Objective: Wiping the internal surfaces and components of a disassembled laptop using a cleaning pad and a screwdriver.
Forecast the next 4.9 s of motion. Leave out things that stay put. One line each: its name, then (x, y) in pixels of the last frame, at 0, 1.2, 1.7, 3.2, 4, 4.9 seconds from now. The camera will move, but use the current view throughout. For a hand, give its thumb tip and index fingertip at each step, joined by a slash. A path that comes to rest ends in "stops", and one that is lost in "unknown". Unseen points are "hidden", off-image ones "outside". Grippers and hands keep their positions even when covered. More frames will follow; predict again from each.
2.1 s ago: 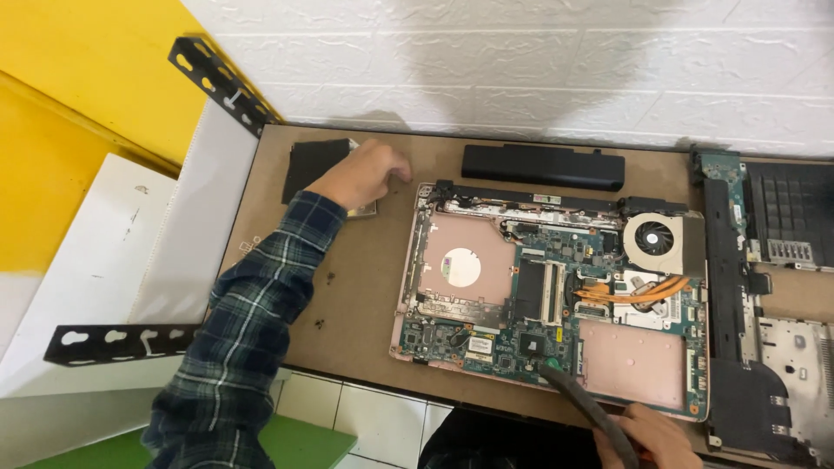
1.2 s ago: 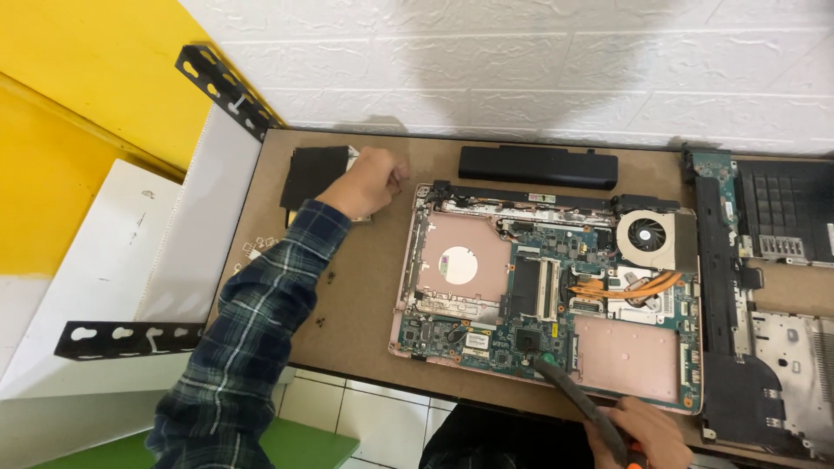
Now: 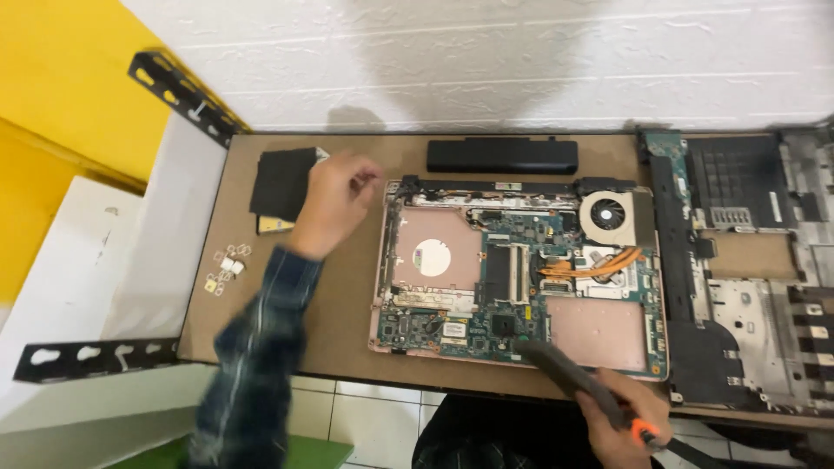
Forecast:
dark gray cleaning pad: (573, 378) (345, 243) (460, 261) (519, 277) (523, 287) (516, 260)
orange and black screwdriver: (644, 433) (610, 390) (623, 369) (615, 367) stops
left hand: (371, 181)/(381, 181) (342, 246)/(338, 243) (458, 275)/(469, 246) (501, 292)/(523, 272) (510, 299)/(528, 285) (509, 277)/(521, 254)
right hand: (584, 387)/(595, 377) (601, 355)/(596, 347) (605, 345)/(597, 337) (608, 349)/(603, 344) stops

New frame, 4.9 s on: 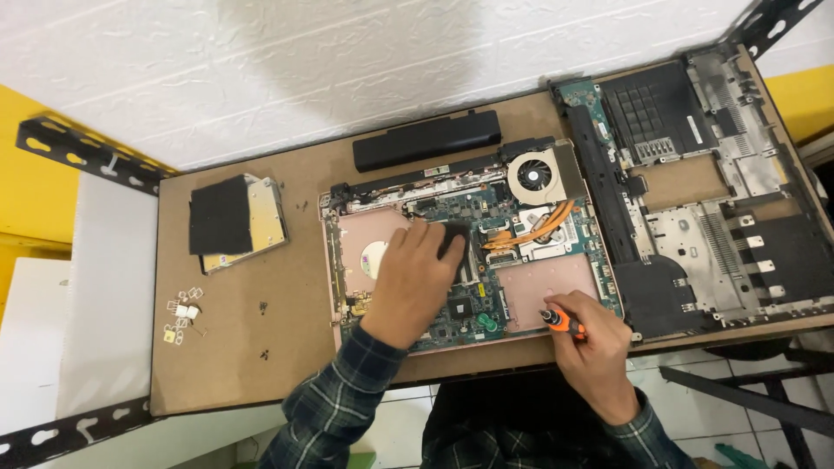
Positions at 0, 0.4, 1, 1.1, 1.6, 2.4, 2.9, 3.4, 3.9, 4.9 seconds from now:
dark gray cleaning pad: (451, 241) (451, 255) (459, 273) (456, 275) (455, 244) (464, 263) (460, 276) (450, 246) (449, 244) (556, 285)
orange and black screwdriver: (563, 322) (562, 321) (564, 322) (562, 322) (563, 322) (561, 320) (561, 322) (562, 321) (570, 322) (698, 311)
left hand: (448, 259)/(453, 235) (458, 265)/(453, 264) (457, 286)/(464, 276) (466, 293)/(474, 277) (461, 276)/(468, 237) (463, 278)/(473, 258) (455, 296)/(473, 273) (447, 261)/(458, 240) (443, 258)/(454, 237) (558, 298)/(570, 285)
right hand: (554, 310)/(549, 303) (556, 308)/(549, 304) (556, 309)/(550, 303) (555, 307)/(548, 306) (556, 308)/(548, 305) (551, 310)/(547, 304) (555, 310)/(549, 306) (553, 309)/(548, 305) (554, 310)/(549, 303) (647, 297)/(627, 300)

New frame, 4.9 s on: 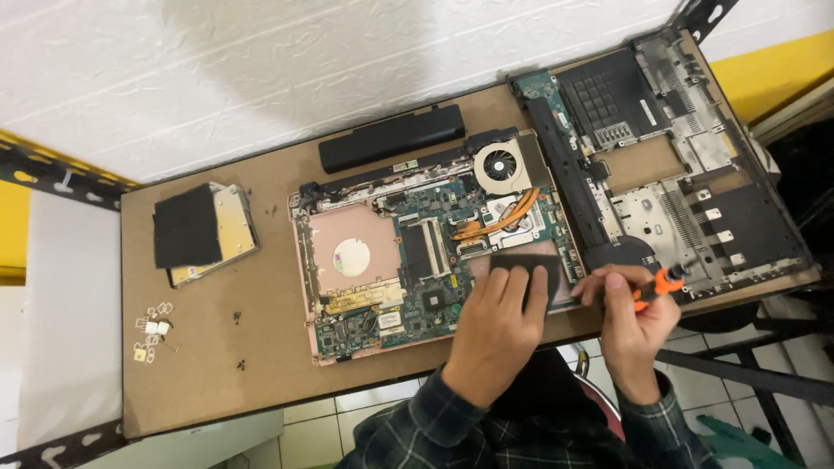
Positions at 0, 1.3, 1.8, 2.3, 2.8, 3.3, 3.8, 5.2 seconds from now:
dark gray cleaning pad: (525, 271) (520, 250) (473, 263) (526, 272) (528, 249) (534, 267) (471, 251) (537, 270)
orange and black screwdriver: (659, 285) (638, 252) (633, 252) (634, 251) (638, 251) (634, 250) stops
left hand: (528, 284)/(538, 270) (539, 260)/(542, 259) (495, 277)/(513, 310) (527, 285)/(531, 276) (536, 262)/(542, 260) (544, 284)/(552, 295) (493, 263)/(507, 293) (551, 287)/(552, 290)
right hand: (612, 276)/(594, 280) (600, 257)/(583, 253) (600, 259)/(582, 258) (600, 259)/(585, 257) (599, 259)/(582, 252) (598, 257)/(583, 258) stops

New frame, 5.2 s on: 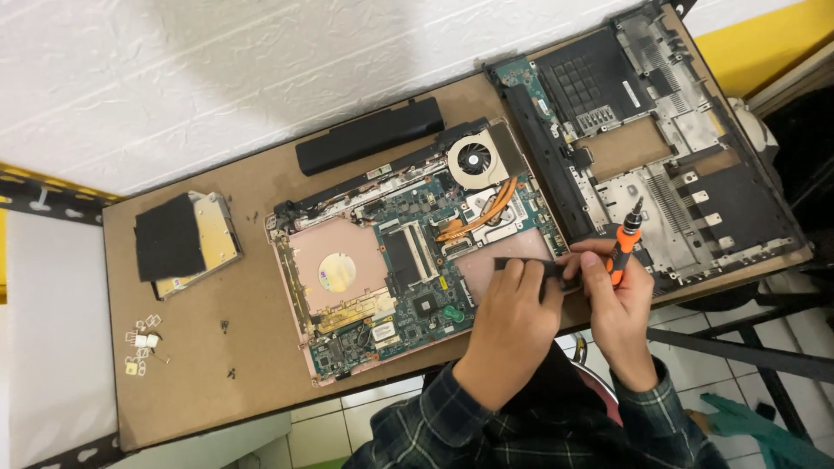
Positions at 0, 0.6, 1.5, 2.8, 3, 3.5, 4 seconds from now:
dark gray cleaning pad: (529, 268) (444, 251) (528, 257) (448, 254) (448, 252) (520, 231) (514, 230)
left hand: (545, 285)/(546, 287) (474, 260)/(486, 278) (543, 272)/(546, 274) (470, 290)/(482, 315) (471, 261)/(481, 274) (534, 242)/(543, 239) (527, 242)/(527, 244)

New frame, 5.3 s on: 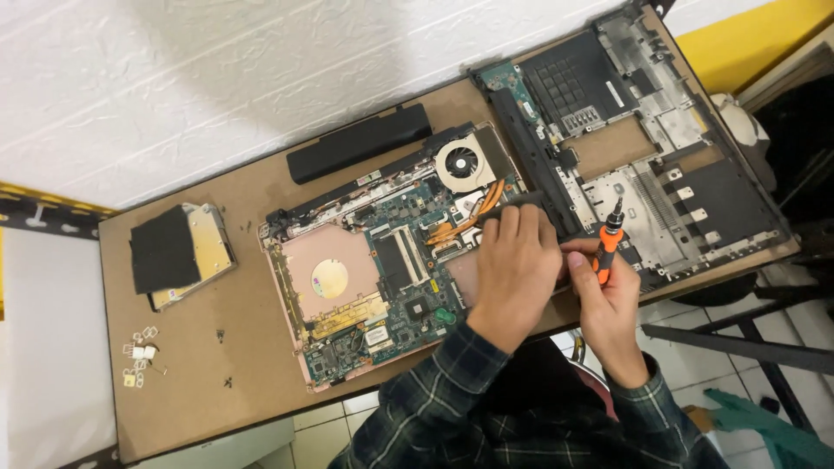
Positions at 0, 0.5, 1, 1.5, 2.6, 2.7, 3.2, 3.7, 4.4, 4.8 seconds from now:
dark gray cleaning pad: (516, 208) (526, 209) (357, 297) (255, 435) (245, 292) (281, 283) (257, 305) (331, 254) (341, 250) (352, 245)
orange and black screwdriver: (609, 244) (613, 247) (614, 246) (627, 260) (505, 372) (481, 354) (479, 336) stops
left hand: (541, 233)/(540, 222) (518, 238)/(538, 221) (347, 309)/(332, 278) (256, 438)/(251, 418) (233, 314)/(231, 288) (277, 317)/(280, 282) (252, 327)/(243, 298) (333, 279)/(340, 252) (343, 276)/(351, 250) (367, 265)/(364, 250)
right hand: (574, 252)/(562, 247) (576, 252)/(561, 248) (581, 257)/(564, 253) (585, 265)/(572, 262) (462, 338)/(459, 345) (451, 333)/(451, 342) (449, 324)/(456, 348) (453, 325)/(452, 337) stops

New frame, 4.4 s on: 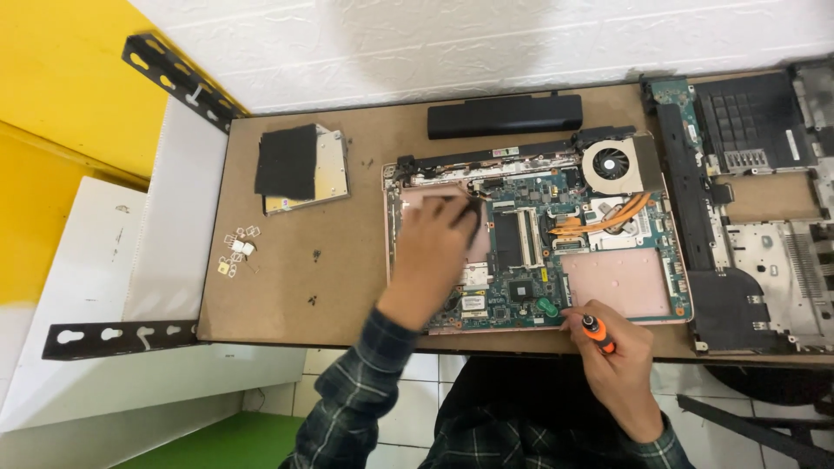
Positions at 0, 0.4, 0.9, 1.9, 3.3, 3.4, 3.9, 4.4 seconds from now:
dark gray cleaning pad: (463, 216) (472, 215) (476, 254) (453, 272) (478, 279) (476, 274) (422, 274) (360, 267)
left hand: (457, 242)/(472, 219) (482, 238)/(481, 222) (462, 270)/(476, 262) (422, 279)/(455, 270) (452, 285)/(483, 274) (444, 280)/(477, 271) (403, 295)/(431, 274) (343, 276)/(371, 256)

